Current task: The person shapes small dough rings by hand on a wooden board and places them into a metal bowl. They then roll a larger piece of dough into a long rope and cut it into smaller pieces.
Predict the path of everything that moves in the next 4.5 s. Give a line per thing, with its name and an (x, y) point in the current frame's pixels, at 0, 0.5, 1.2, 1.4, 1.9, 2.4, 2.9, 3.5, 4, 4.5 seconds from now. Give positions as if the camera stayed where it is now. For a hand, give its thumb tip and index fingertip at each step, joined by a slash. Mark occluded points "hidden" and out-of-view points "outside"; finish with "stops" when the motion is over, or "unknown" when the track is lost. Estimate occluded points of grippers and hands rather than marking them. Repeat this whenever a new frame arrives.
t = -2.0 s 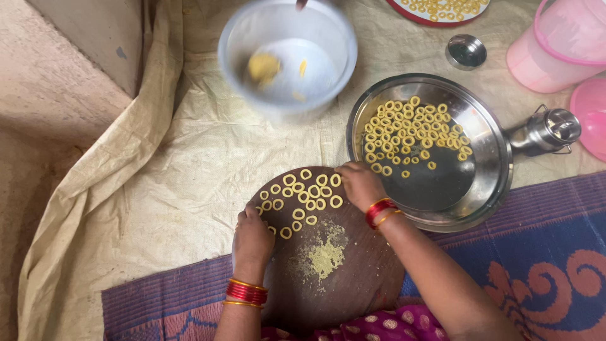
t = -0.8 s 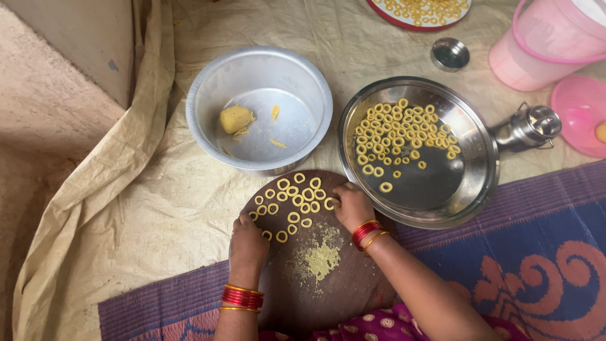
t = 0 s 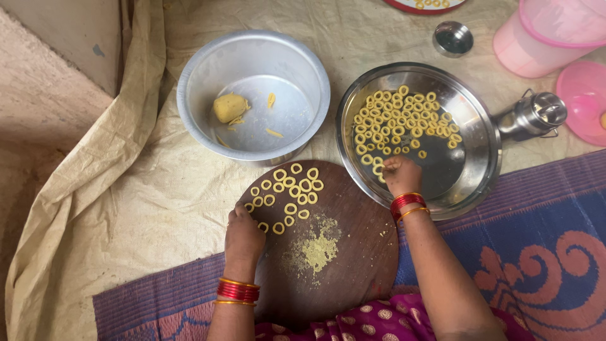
yellow dough ring: (305, 185) (305, 185) (319, 178) (378, 161) (392, 164) (391, 160) (391, 160) hidden hidden hidden
yellow dough ring: (302, 199) (302, 199) (302, 199) (302, 199) (302, 199) (302, 199) (306, 194) (416, 152) (419, 148) hidden
yellow dough ring: (291, 208) (291, 208) (291, 208) (291, 208) (291, 208) (291, 208) (295, 201) (397, 167) (417, 166) hidden
left hand: (254, 225)/(235, 203) (258, 223)/(240, 205) (256, 227)/(239, 207) (255, 227)/(237, 205) (255, 224)/(240, 203) (276, 214)/(275, 212) (293, 204)/(286, 201) (394, 165)/(400, 159) (414, 165)/(416, 155) (273, 187)/(270, 185)
right hand: (383, 167)/(384, 163) (363, 169)/(361, 161) (322, 180)/(322, 175) (380, 157)/(383, 151) (399, 167)/(398, 164) (309, 193)/(311, 187) (309, 194)/(309, 189) (419, 151)/(422, 149) (423, 148)/(424, 143) (367, 155)/(364, 151)

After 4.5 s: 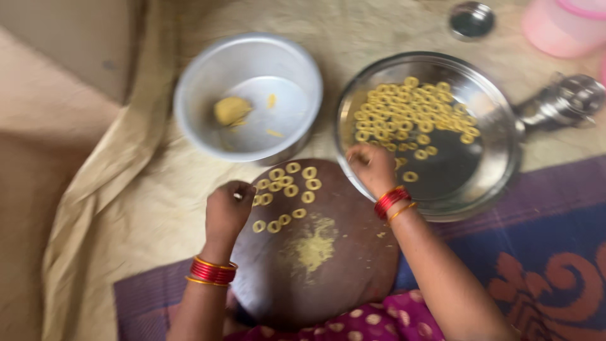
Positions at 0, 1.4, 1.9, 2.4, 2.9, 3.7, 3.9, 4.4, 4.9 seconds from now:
yellow dough ring: (259, 226) (294, 212) (319, 188) (408, 174) hidden hidden hidden hidden hidden
yellow dough ring: (239, 206) (239, 206) (239, 206) (247, 208) (248, 210) (379, 163) (371, 167) hidden hidden
yellow dough ring: (265, 199) (265, 199) (265, 199) (265, 199) (265, 199) (270, 205) (278, 203) (299, 195) (396, 148)
left hand: (251, 193)/(249, 191) (287, 213)/(287, 208) (301, 204)/(301, 188) (240, 202)/(239, 200) (238, 211)/(240, 206) (264, 203)/(261, 200) (275, 201)/(270, 198) (291, 197)/(292, 190) (274, 193)/(268, 192)
right hand: (353, 159)/(351, 156) (400, 150)/(401, 146) (321, 185)/(320, 180) (406, 176)/(404, 174) (267, 200)/(261, 195) (375, 163)/(376, 159) (372, 163)/(371, 158) (296, 194)/(292, 187) (395, 147)/(397, 142)

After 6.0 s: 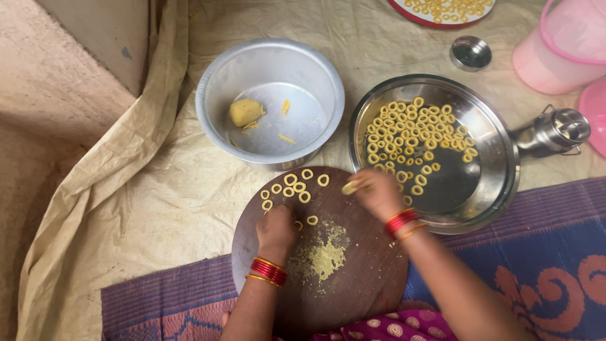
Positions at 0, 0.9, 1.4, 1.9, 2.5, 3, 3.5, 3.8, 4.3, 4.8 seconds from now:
yellow dough ring: (297, 224) (322, 214) (412, 166) (409, 166) (410, 166) hidden hidden hidden hidden hidden
left hand: (290, 217)/(291, 217) (317, 214)/(316, 208) (297, 218)/(287, 207) (296, 223)/(275, 214) (293, 220)/(276, 211) (292, 221)/(276, 212) (289, 220)/(275, 213) (288, 221)/(276, 215) (286, 218)/(274, 214) (281, 216)/(277, 214)
right hand: (356, 189)/(353, 180) (335, 212)/(331, 200) (408, 173)/(411, 165) (412, 165)/(412, 161) (416, 177)/(410, 167) (407, 185)/(404, 181) (404, 187)/(400, 183) (401, 193)/(400, 189) (403, 193)/(401, 188) (405, 193)/(398, 192)

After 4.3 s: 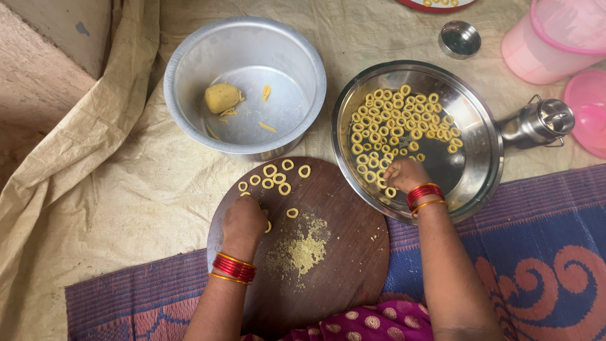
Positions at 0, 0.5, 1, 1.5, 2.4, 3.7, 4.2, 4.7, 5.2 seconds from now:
yellow dough ring: (293, 213) (293, 213) (292, 210) (389, 161) hidden hidden hidden hidden hidden
yellow dough ring: (267, 226) (267, 226) (267, 226) (268, 225) (302, 208) hidden hidden hidden hidden
yellow dough ring: (304, 170) (304, 170) (304, 170) (304, 170) (304, 170) (304, 170) (293, 164) (311, 167) (421, 187)
left hand: (266, 212)/(254, 209) (261, 211)/(257, 208) (257, 211)/(254, 208) (260, 215)/(257, 211) (297, 209)/(298, 204) (245, 189)/(244, 189) (248, 190)/(240, 192) (250, 193)/(233, 192) (244, 200)/(240, 201)
right hand: (387, 184)/(384, 178) (388, 184)/(381, 183) (303, 212)/(292, 205) (388, 166)/(397, 161) (331, 190)/(329, 183) (373, 152)/(372, 148) (300, 165)/(300, 159) (318, 166)/(319, 160) (422, 187)/(423, 182)

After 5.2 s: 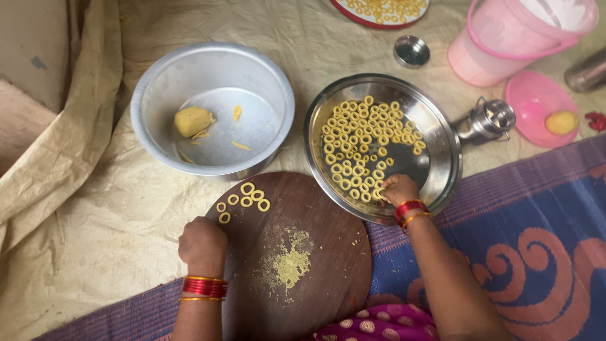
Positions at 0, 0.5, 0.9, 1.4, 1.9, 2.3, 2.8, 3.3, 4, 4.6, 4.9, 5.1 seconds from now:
yellow dough ring: (379, 193) (398, 174) (403, 179) (389, 174) hidden hidden hidden hidden hidden hidden hidden hidden
yellow dough ring: (247, 189) (247, 189) (247, 189) (247, 189) (247, 189) (247, 189) (247, 189) (247, 189) (247, 189) (247, 189) (256, 202) (268, 192)
yellow dough ring: (257, 195) (257, 195) (257, 195) (257, 195) (257, 195) (257, 195) (257, 195) (254, 203) (403, 149) hidden hidden hidden
left hand: (211, 230)/(207, 231) (215, 229)/(206, 231) (218, 229)/(207, 233) (216, 229)/(205, 232) (216, 229)/(205, 234) (215, 230)/(205, 235) (212, 226)/(205, 232) (210, 221)/(208, 223) (213, 222)/(207, 221) (219, 219)/(220, 207) (221, 223)/(219, 207) (220, 226)/(219, 209)
right hand: (382, 192)/(382, 187) (399, 177)/(400, 171) (406, 172)/(403, 170) (387, 175)/(390, 172) (406, 152)/(408, 148) (384, 144)/(386, 140) (341, 156)/(340, 147) (254, 206)/(255, 199) (404, 147)/(405, 144) (310, 165)/(306, 162) (259, 198)/(252, 187) (276, 194)/(273, 187)

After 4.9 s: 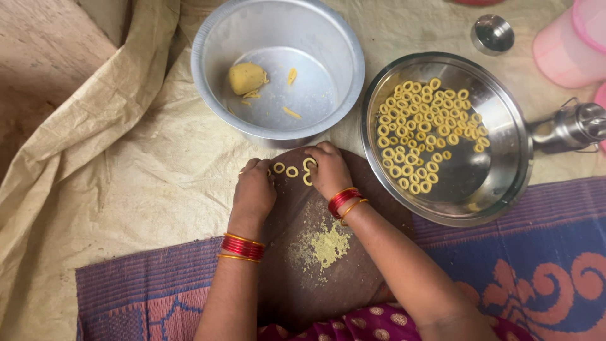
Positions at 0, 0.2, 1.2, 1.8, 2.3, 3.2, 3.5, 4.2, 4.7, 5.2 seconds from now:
yellow dough ring: (310, 164) (321, 157) (440, 197) (440, 197) hidden hidden hidden hidden hidden hidden
yellow dough ring: (308, 179) (308, 179) (308, 179) (453, 172) (450, 196) hidden hidden hidden hidden hidden
yellow dough ring: (292, 171) (292, 171) (292, 171) (292, 171) (292, 171) (461, 175) hidden hidden hidden hidden
yellow dough ring: (279, 168) (279, 168) (279, 168) (279, 168) (279, 168) (279, 168) (279, 168) (294, 165) (457, 179) hidden
yellow dough ring: (273, 179) (273, 179) (273, 179) (273, 179) (273, 179) (273, 179) (273, 179) (273, 180) (298, 175) (347, 191)
left hand: (268, 177)/(270, 161) (266, 179)/(268, 163) (270, 185)/(273, 166) (268, 187)/(273, 168) (269, 190)/(275, 169) (266, 185)/(272, 165) (265, 182)/(271, 169) (272, 170)/(268, 170) (297, 173)/(296, 168) (336, 189)/(340, 179)
right hand: (311, 161)/(307, 148) (327, 161)/(326, 154) (360, 167)/(354, 159) (459, 175)/(466, 172) (377, 173)/(376, 162) (465, 176)/(468, 171) (412, 164)/(410, 156) (308, 168)/(306, 160) (463, 177)/(462, 169) (346, 180)/(336, 178)

